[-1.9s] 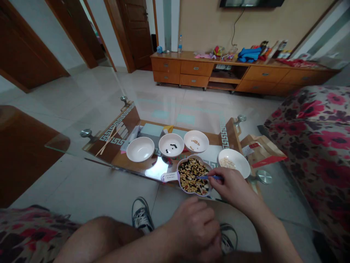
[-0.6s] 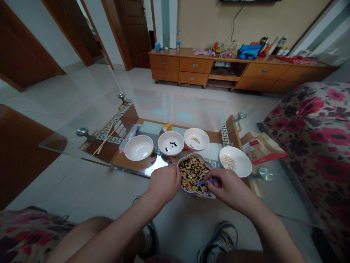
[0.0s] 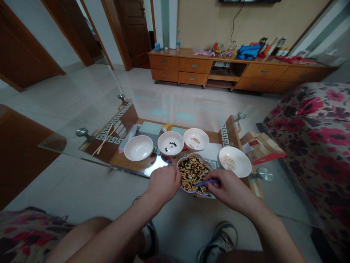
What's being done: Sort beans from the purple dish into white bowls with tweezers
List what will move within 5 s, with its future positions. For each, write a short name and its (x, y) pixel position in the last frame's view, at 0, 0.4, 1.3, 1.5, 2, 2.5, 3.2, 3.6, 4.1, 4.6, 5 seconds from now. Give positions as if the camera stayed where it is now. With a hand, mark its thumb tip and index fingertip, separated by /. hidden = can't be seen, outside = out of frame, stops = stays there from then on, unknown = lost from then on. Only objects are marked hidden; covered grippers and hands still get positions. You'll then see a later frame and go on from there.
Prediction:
blue-purple tweezers: (205, 183) (205, 183) (202, 163) (192, 152) (193, 150) (205, 169) (201, 183) (201, 183) (199, 181) (208, 178) (210, 185)
right hand: (209, 184)/(204, 187) (208, 184)/(204, 187) (203, 163)/(199, 164) (194, 153)/(190, 152) (194, 152)/(191, 150) (206, 169)/(203, 169) (203, 184)/(199, 186) (203, 184)/(197, 187) (203, 181)/(198, 185) (210, 178)/(206, 179) (212, 185)/(208, 187)

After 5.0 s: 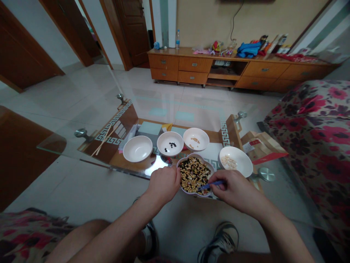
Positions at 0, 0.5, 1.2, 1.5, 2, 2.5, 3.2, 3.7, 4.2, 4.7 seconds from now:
blue-purple tweezers: (211, 186) (210, 185) (212, 163) (211, 149) (215, 155) (207, 179) (204, 186) (204, 188) (204, 180) (211, 150)
right hand: (213, 185)/(208, 188) (212, 185)/(207, 188) (212, 162)/(208, 163) (212, 150)/(210, 149) (215, 155)/(212, 155) (208, 177)/(204, 181) (207, 186)/(204, 192) (206, 187)/(203, 194) (205, 178)/(202, 182) (213, 151)/(210, 151)

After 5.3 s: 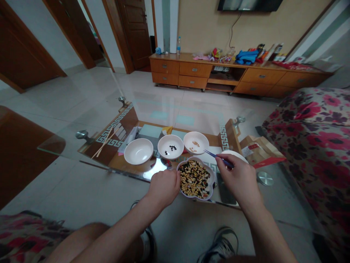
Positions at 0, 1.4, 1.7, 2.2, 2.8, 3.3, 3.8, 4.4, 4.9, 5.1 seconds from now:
blue-purple tweezers: (217, 157) (216, 176) (216, 177) (214, 177) (214, 177) (214, 176) (213, 155) (215, 159) (203, 178) (203, 181)
right hand: (218, 158)/(216, 157) (219, 176)/(217, 177) (218, 177)/(216, 178) (216, 177)/(213, 179) (216, 177)/(213, 179) (216, 176)/(213, 179) (214, 155)/(212, 156) (215, 159)/(212, 159) (206, 178)/(201, 180) (205, 181)/(200, 183)

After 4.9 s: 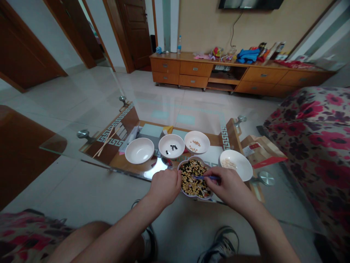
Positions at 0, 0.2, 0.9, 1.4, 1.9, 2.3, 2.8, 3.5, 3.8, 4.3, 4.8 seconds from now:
blue-purple tweezers: (205, 178) (204, 181) (203, 181) (205, 182) (204, 182) (205, 179) (204, 179) (244, 164) (246, 163) (245, 166) (243, 170)
right hand: (207, 178)/(202, 179) (206, 180)/(202, 182) (205, 181)/(201, 183) (208, 182)/(204, 184) (208, 183)/(203, 185) (208, 180)/(204, 182) (207, 180)/(202, 182) (245, 165)/(245, 165) (248, 165)/(247, 162) (247, 166)/(246, 168) (245, 169)/(243, 172)

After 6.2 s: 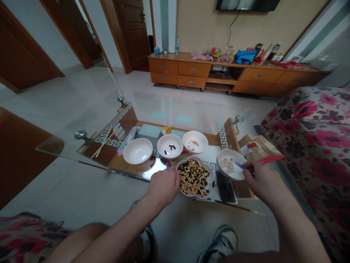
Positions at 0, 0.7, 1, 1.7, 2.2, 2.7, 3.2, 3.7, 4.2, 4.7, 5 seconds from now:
blue-purple tweezers: (240, 165) (241, 162) (215, 167) (201, 176) (200, 179) (199, 179) (204, 165) (210, 154) (216, 161) (213, 168) (206, 177)
right hand: (246, 170)/(242, 168) (242, 165)/(238, 163) (217, 169)/(211, 168) (205, 178)/(202, 180) (203, 180)/(201, 184) (203, 180)/(199, 184) (207, 166)/(203, 168) (211, 155)/(208, 155) (217, 161)/(215, 162) (215, 169)/(211, 169) (210, 178)/(206, 179)

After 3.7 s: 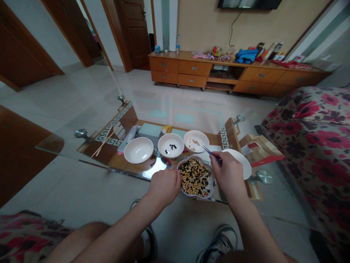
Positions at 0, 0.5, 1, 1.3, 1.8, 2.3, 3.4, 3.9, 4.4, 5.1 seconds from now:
blue-purple tweezers: (211, 154) (217, 161) (214, 168) (208, 177) (206, 176) (206, 177) (212, 155) (217, 152) (220, 166) (211, 173)
right hand: (212, 155)/(210, 155) (219, 161)/(216, 161) (216, 169)/(212, 168) (211, 178)/(207, 179) (209, 178)/(205, 180) (208, 177)/(204, 180) (213, 156)/(211, 156) (218, 153)/(216, 152) (220, 166)/(217, 166) (212, 174)/(207, 174)

